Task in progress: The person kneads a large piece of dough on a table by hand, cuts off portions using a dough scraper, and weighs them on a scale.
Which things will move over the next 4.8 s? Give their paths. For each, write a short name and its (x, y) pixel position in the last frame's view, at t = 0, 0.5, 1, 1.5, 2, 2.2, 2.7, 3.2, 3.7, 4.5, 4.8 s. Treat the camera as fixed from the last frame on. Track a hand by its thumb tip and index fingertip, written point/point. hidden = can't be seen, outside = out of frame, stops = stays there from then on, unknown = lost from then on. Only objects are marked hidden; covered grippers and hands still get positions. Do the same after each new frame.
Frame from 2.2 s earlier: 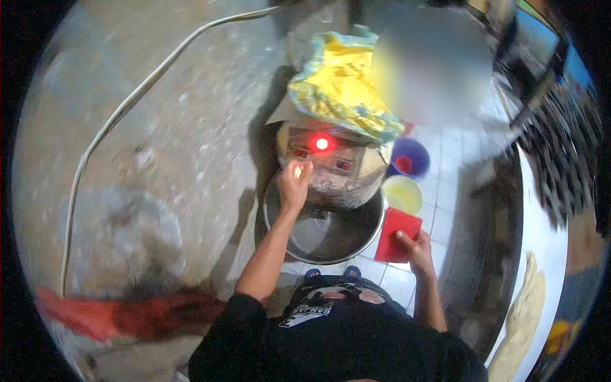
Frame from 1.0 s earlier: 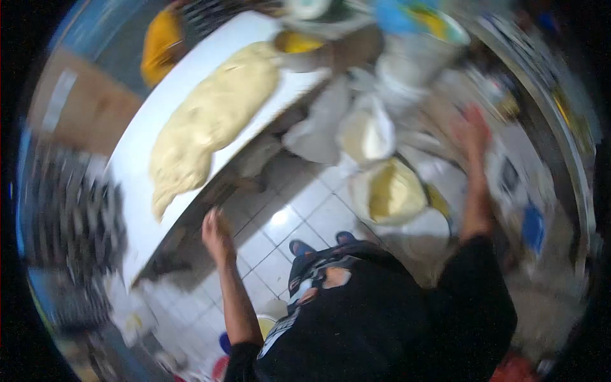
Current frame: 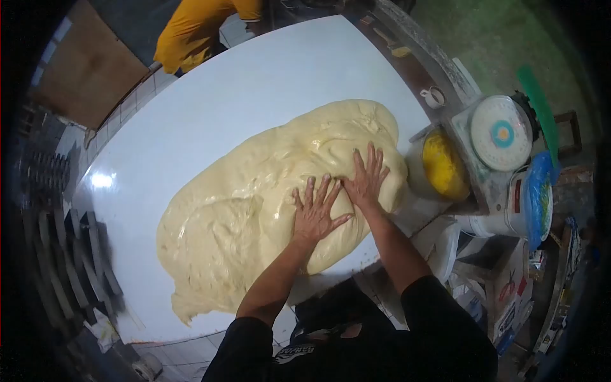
large mass of dough: (277, 201) (291, 188) (295, 180) (294, 228) (292, 250) (292, 232) (266, 232) (235, 278) (212, 243) (233, 226) (211, 274)
left hand: (350, 218)/(338, 183) (351, 140)/(343, 132) (289, 136)/(280, 118) (278, 207)/(277, 186) (328, 278)/(319, 277) (327, 248)/(319, 248) (330, 212)/(316, 205) (262, 323)/(238, 306) (208, 243)/(184, 217) (164, 219)/(159, 211) (169, 311)/(167, 305)
right hand: (341, 178)/(355, 151) (369, 131)/(360, 120) (332, 109)/(322, 102) (390, 149)/(393, 140) (380, 253)/(380, 246) (373, 223)/(372, 221) (360, 183)/(361, 174) (264, 318)/(254, 307) (196, 228)/(187, 211) (185, 188)/(184, 176) (232, 290)/(227, 284)

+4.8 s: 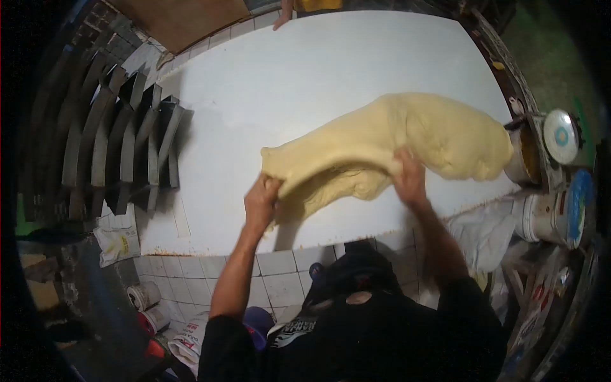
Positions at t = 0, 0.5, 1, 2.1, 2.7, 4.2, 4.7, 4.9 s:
large mass of dough: (382, 143) (388, 181) (402, 136) (405, 134) (391, 154) (337, 206) (411, 138) (411, 138)
left hand: (277, 192)/(283, 181) (309, 235)/(305, 214) (363, 114)/(358, 101) (404, 109)/(400, 93) (397, 202)/(394, 172) (306, 264)/(297, 240) (217, 276)/(207, 263) (204, 271)/(203, 264)
right hand: (394, 166)/(395, 157) (366, 231)/(370, 226) (338, 158)/(340, 154) (378, 143)/(380, 136) (390, 175)/(392, 167) (312, 249)/(313, 233) (227, 237)/(230, 223) (173, 236)/(166, 225)

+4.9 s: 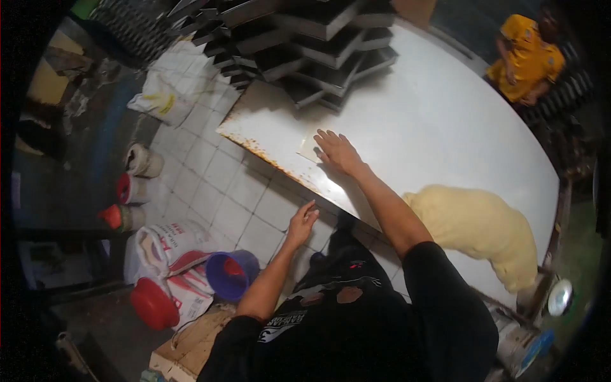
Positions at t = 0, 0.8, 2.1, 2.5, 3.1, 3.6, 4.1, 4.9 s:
white dough scraper: (312, 145) (407, 215) (426, 187) (425, 217) (467, 260) (503, 302) (496, 309) (494, 276)
dough portion: hidden hidden (411, 218) (405, 220) (493, 228) hidden hidden hidden
left hand: (319, 210)/(315, 201) (404, 210)/(401, 199) (409, 216)/(402, 202) (400, 218)/(392, 199) (506, 219)/(507, 223) unknown
right hand: (320, 155)/(318, 137) (413, 221)/(413, 213) (438, 188)/(441, 188) (429, 217)/(430, 220) (493, 263)/(485, 259) (524, 308)/(520, 303) (515, 312)/(510, 311) (516, 282)/(512, 277)

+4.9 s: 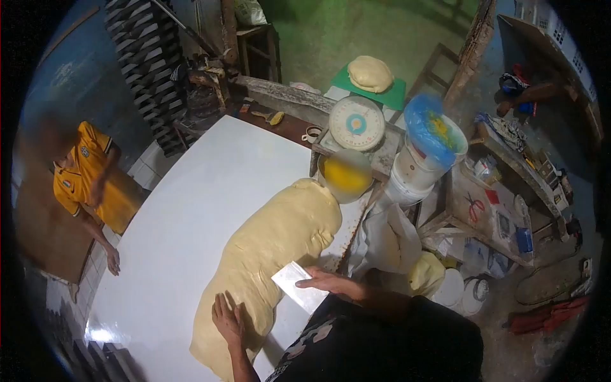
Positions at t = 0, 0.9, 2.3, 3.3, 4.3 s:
white dough scraper: (300, 286) outside (346, 217) (315, 225) (208, 186)
dough portion: (369, 74) (369, 74) (369, 74) (369, 74) (214, 207)
small piece of dough: hidden outside (366, 68) hidden hidden
left hand: (238, 308)/(224, 295) outside (373, 72)/(369, 60) (270, 263)/(252, 251) (260, 288)/(238, 281)
right hand: (296, 285)/(294, 280) outside/(226, 381) (347, 214)/(345, 214) (317, 222)/(311, 215) (208, 182)/(202, 181)

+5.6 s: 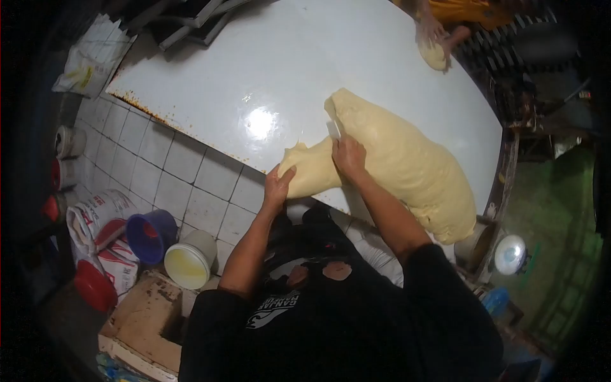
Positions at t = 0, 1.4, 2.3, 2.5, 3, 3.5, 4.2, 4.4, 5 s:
white dough scraper: (335, 134) (461, 237) (463, 247) (441, 233) (434, 216) (442, 202) (335, 177) (364, 190) (453, 243)
dough portion: (309, 169) (539, 246) (534, 268) stops
small piece of dough: hidden hidden hidden hidden hidden hidden (327, 184) (335, 174) (546, 262)
left hand: (295, 167)/(296, 164) (551, 234)/(546, 236) (494, 218)/(503, 211) (419, 198)/(435, 186) (393, 192)/(404, 182) (372, 176)/(360, 162) (328, 187)/(324, 183) (337, 175)/(336, 170) (543, 263)/(550, 258)
right hand: (335, 143)/(343, 140) (468, 236)/(461, 231) (468, 247)/(463, 240) (447, 232)/(448, 227) (431, 226)/(435, 217) (443, 210)/(443, 199) (342, 179)/(345, 172) (367, 192)/(369, 180) (454, 247)/(452, 240)

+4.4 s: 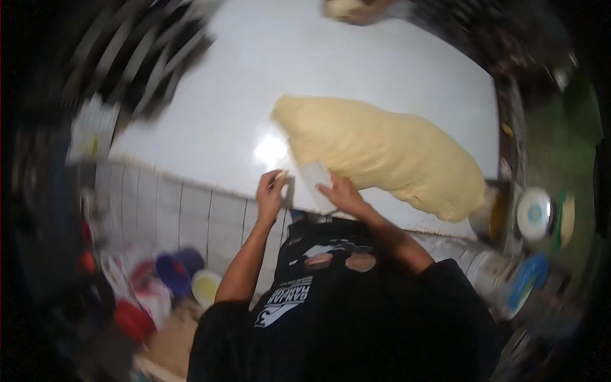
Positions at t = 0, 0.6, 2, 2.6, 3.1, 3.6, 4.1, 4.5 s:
white dough scraper: (317, 185) (455, 219) (557, 240) (573, 228) (455, 120) (317, 107) (325, 118) (302, 117)
dough portion: (567, 218) (567, 218) (567, 218) (572, 210) (392, 68) (355, 36) (355, 36) hidden
small piece of dough: (282, 177) (576, 211) hidden hidden hidden hidden hidden hidden
dough portion: hidden hidden hidden hidden hidden hidden (284, 142) (279, 154)
left hand: (282, 178)/(283, 173) (573, 214)/(580, 204) (449, 150)/(448, 149) (579, 185)/(570, 194) (384, 48)/(380, 61) (307, 115)/(303, 112) (263, 133)/(249, 109) (266, 145)/(262, 141)
right hand: (318, 186)/(322, 173) (457, 222)/(455, 215) (558, 240)/(558, 242) (573, 222)/(573, 217) (460, 114)/(452, 110) (317, 108)/(325, 106) (324, 104)/(330, 106) (302, 115)/(309, 116)

